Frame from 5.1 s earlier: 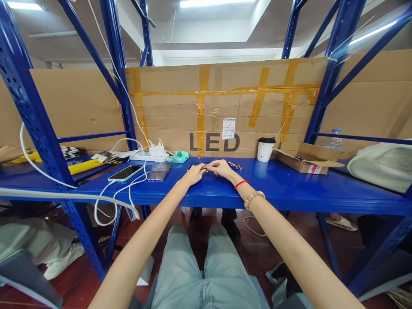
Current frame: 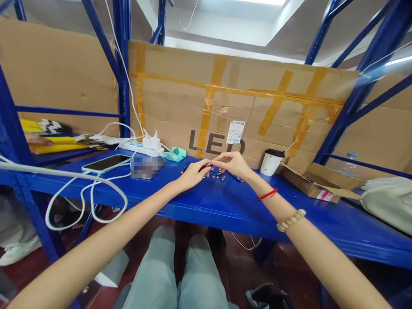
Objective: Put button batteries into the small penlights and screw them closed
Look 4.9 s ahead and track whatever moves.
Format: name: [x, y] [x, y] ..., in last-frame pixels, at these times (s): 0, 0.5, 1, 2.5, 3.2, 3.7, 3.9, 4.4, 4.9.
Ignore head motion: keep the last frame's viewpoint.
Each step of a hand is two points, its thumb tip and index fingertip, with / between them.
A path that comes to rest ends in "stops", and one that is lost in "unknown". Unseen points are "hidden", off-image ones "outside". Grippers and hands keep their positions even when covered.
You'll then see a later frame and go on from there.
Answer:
dark red penlight: [206, 167] [203, 161] [187, 155] [206, 174] [203, 175] [206, 181] [208, 184] [208, 188] [203, 178]
left hand: [211, 168]/[214, 169] [204, 162]/[210, 162] [188, 155]/[195, 156] [205, 175]/[203, 177] [205, 176]/[212, 172] [203, 183]/[214, 178] [205, 186]/[212, 183] [206, 190]/[209, 188] [202, 179]/[206, 179]
right hand: [211, 164]/[213, 164] [204, 158]/[206, 161] [188, 152]/[194, 160] [207, 171]/[211, 178] [207, 173]/[210, 175] [207, 182]/[213, 180] [205, 180]/[213, 180] [203, 179]/[214, 183] [204, 175]/[211, 183]

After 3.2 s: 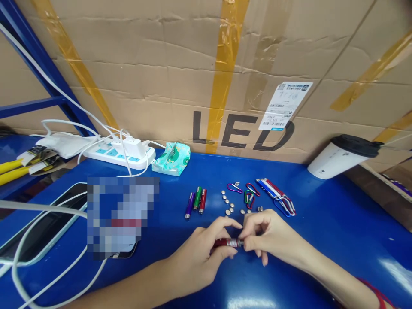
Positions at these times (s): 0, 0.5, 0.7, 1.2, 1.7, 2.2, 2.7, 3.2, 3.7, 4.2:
dark red penlight: [226, 243] [232, 252] [235, 252] [235, 252] [225, 240] [224, 239] [223, 243] [219, 235] [219, 241] [219, 241]
silver penlight end cap: [240, 244] [241, 252] [241, 249] [240, 249] [234, 241] [233, 239] [233, 242] [231, 234] [232, 241] [233, 241]
left hand: [231, 249]/[244, 235] [227, 259]/[247, 246] [231, 259]/[244, 251] [233, 263]/[236, 252] [223, 246]/[232, 244] [221, 244]/[233, 242] [223, 245]/[235, 242] [221, 237]/[233, 236] [222, 243]/[234, 246] [224, 244]/[235, 249]
right hand: [237, 254]/[241, 243] [234, 256]/[247, 256] [230, 255]/[248, 255] [226, 254]/[247, 252] [227, 243]/[242, 250] [227, 245]/[238, 249] [226, 244]/[240, 251] [237, 239]/[232, 233] [238, 244]/[232, 239] [237, 245]/[233, 240]

